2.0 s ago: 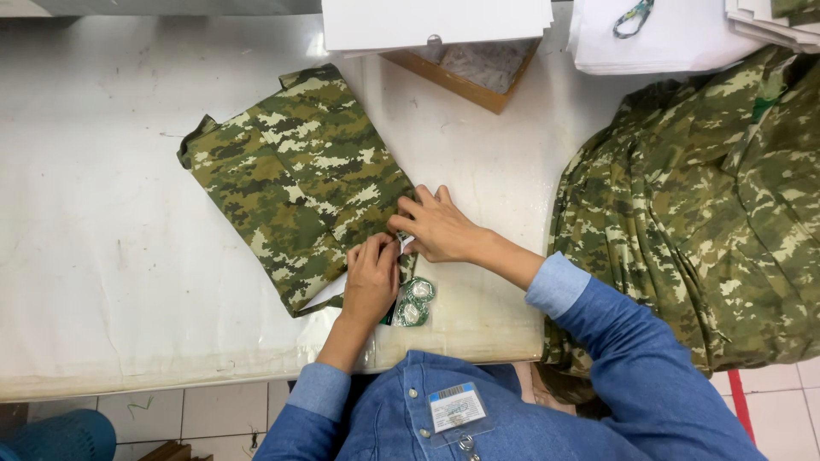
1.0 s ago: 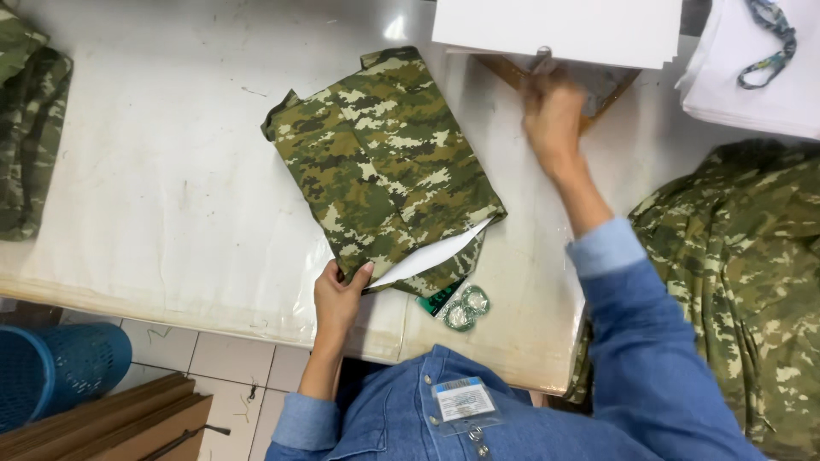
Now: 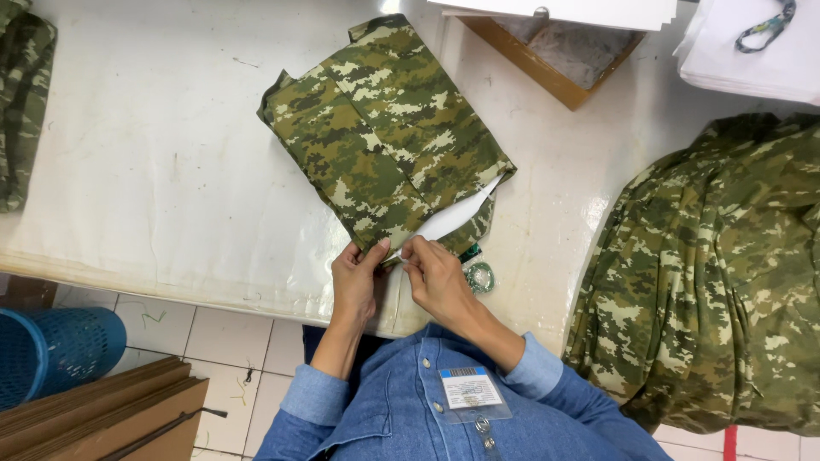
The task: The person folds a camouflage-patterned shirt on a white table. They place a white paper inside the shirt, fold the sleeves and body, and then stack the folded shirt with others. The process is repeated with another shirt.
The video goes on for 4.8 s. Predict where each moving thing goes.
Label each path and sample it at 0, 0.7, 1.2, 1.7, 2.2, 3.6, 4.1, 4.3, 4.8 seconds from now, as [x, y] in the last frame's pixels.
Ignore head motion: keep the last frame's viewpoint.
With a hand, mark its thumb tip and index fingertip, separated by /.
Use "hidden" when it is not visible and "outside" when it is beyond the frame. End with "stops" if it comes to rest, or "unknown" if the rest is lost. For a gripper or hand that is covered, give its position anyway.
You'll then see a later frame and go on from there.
camouflage shirt: [384, 141] [378, 146] [373, 149] [374, 144] [374, 147] [361, 164] [371, 239] [362, 223] [272, 206]
left hand: [391, 245]/[384, 243] [376, 258]/[367, 255] [442, 218]/[447, 212] [454, 223]/[453, 221] [455, 223]/[453, 224] [324, 264]/[351, 231] [272, 205]/[250, 175] [285, 170]/[268, 157] [203, 217]/[154, 193]
right hand: [407, 273]/[406, 268] [381, 278]/[380, 248] [477, 235]/[470, 210] [469, 228]/[464, 204] [477, 214]/[478, 197] [490, 184]/[442, 176] [469, 157]/[455, 133] [419, 137]/[420, 129] [325, 201]/[337, 185]

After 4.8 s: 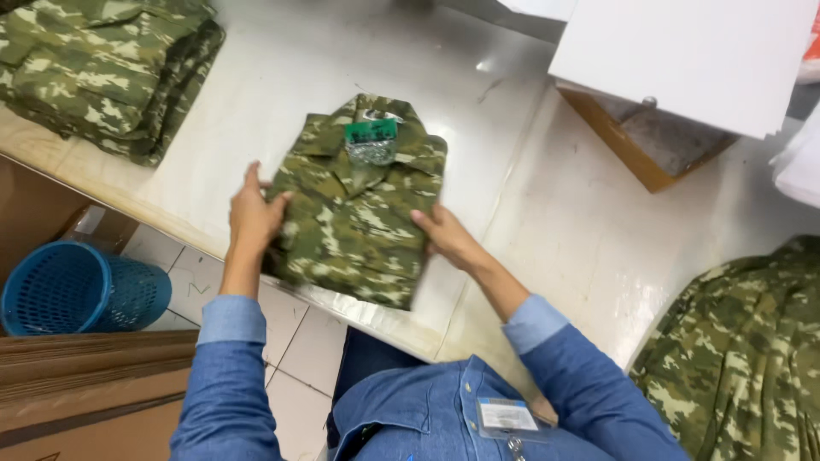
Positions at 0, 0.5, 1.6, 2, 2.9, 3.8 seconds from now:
camouflage shirt: [359, 205] [247, 136] [91, 30] [75, 39] [64, 55] hidden
left hand: [300, 200]/[267, 170] [298, 174]/[260, 155] [19, 82]/outside [22, 90]/outside outside [481, 287]/[489, 289]
right hand: [407, 212]/[417, 201] [465, 256]/[460, 235] [355, 251]/[343, 252] [358, 250]/[344, 249] [357, 246]/[349, 252] [732, 250]/[749, 237]

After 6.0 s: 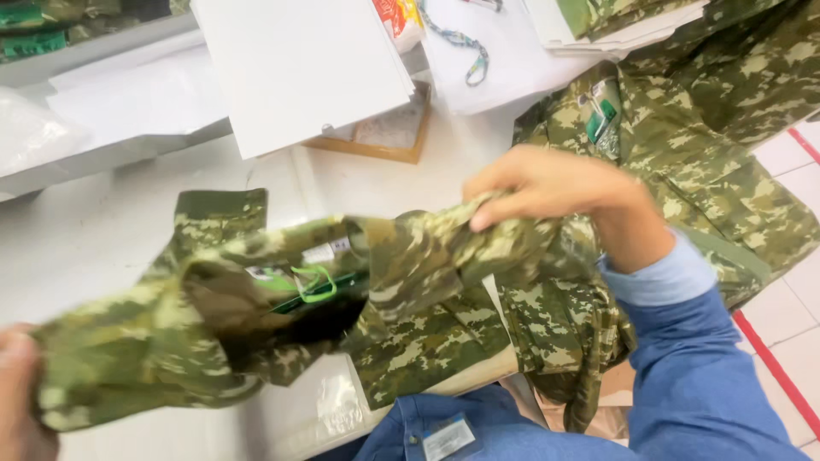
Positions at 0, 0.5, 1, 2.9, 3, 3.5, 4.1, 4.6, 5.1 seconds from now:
camouflage shirt: [346, 301] [341, 311] [337, 314] [310, 308] [300, 283] [310, 278] [324, 272] [306, 272] [303, 290]
blue-green patterned lanyard: [459, 41] [455, 39] [449, 35] [446, 88] stops
left hand: [52, 355]/[53, 355] [259, 325]/[254, 313] [319, 282]/[321, 281] [137, 323]/[135, 317] [118, 322]/[117, 315] unknown

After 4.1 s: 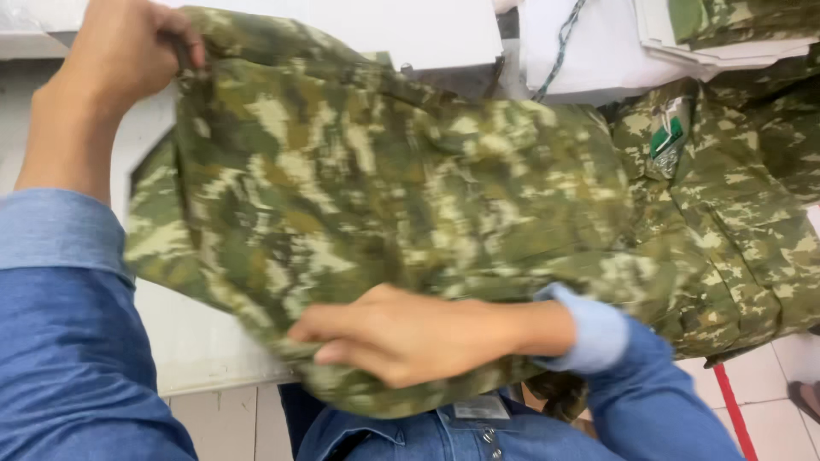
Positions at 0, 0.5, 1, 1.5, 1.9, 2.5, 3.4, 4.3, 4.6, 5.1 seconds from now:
camouflage shirt: [397, 205] [344, 217] [335, 235] [330, 238] [337, 250] [372, 274] [359, 256] [333, 260] [329, 271] [400, 240]
white paper sheet: [410, 28] [410, 28] [410, 28] [410, 28] [410, 28] [410, 28] [410, 28] [400, 15] [220, 103] [272, 265]
left hand: [156, 70]/[204, 78] [396, 315]/[404, 282] outside [110, 321]/[118, 343] [121, 363]/[125, 383] [345, 161]/[363, 127] [200, 195]/[183, 178] [129, 355]/[138, 368] [96, 334]/[105, 329] [213, 263]/[190, 281]
right hand: [342, 373]/[321, 372] [512, 207]/[543, 204] [529, 247]/[552, 244] [494, 254]/[524, 253] [545, 254]/[549, 245] [428, 212]/[437, 195] [476, 180]/[477, 157] [330, 15]/[350, 24] [358, 197]/[330, 209] [361, 255]/[379, 232]

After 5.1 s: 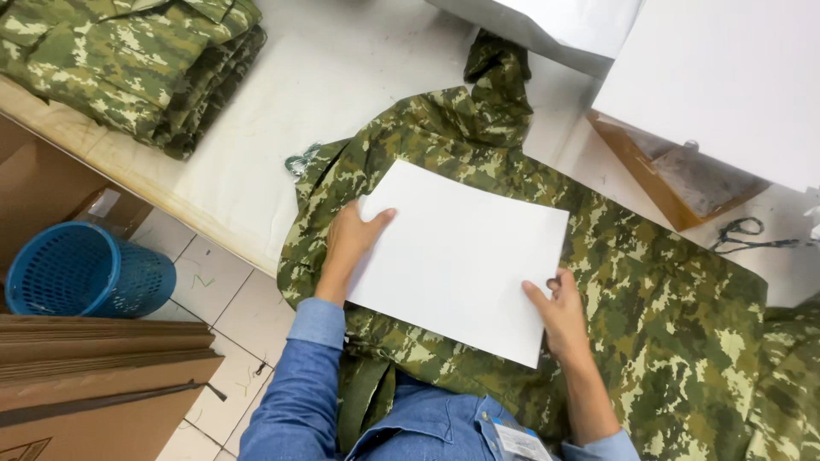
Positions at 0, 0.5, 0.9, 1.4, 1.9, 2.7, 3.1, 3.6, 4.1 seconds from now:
camouflage shirt: [564, 301] [520, 325] [536, 292] [532, 273] [530, 279] [526, 275] [529, 274] [545, 274] [534, 255]
white paper sheet: [459, 260] [450, 227] [426, 201] [405, 206] [407, 204] [406, 171] stops
left hand: [394, 217]/[363, 217] [310, 187]/[303, 178] [311, 175]/[303, 174] [303, 216]/[297, 230] [291, 227]/[297, 236] [318, 357]/[363, 365] [348, 359]/[309, 367] [381, 223]/[373, 217] [451, 205]/[427, 161]
right hand: [520, 290]/[543, 277] [519, 263]/[539, 238] [492, 249]/[514, 224] [467, 257]/[502, 221] [464, 265]/[467, 240] [461, 295]/[422, 267] [433, 320]/[423, 265] [448, 308]/[438, 281] [443, 310]/[448, 293]

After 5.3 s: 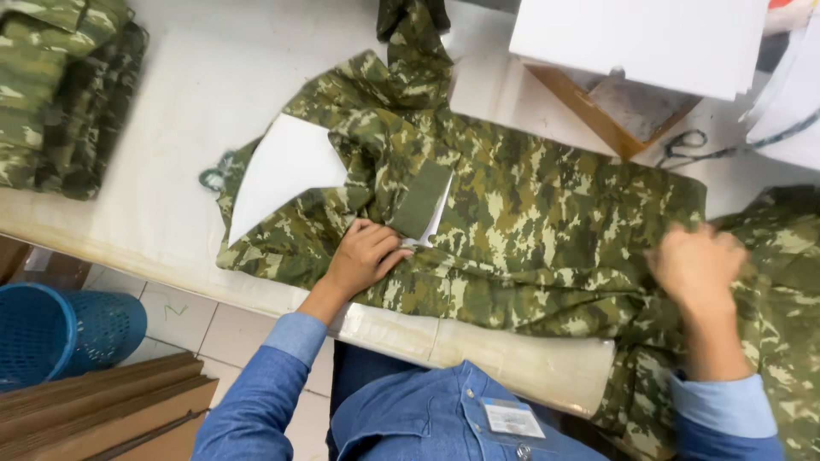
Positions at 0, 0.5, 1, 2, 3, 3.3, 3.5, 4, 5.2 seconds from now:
camouflage shirt: [487, 218] [472, 224] [473, 222] [477, 219] [427, 226] [445, 226] [443, 233] [436, 236] [420, 248]
left hand: [413, 254]/[396, 254] [386, 250]/[369, 247] [336, 219]/[325, 158] [341, 225]/[318, 224] [333, 216]/[313, 180] [283, 180]/[271, 157] [310, 196]/[310, 175] [310, 209]/[304, 187] [306, 236]/[324, 230]
right hand: [662, 260]/[666, 249] [548, 6]/outside unknown

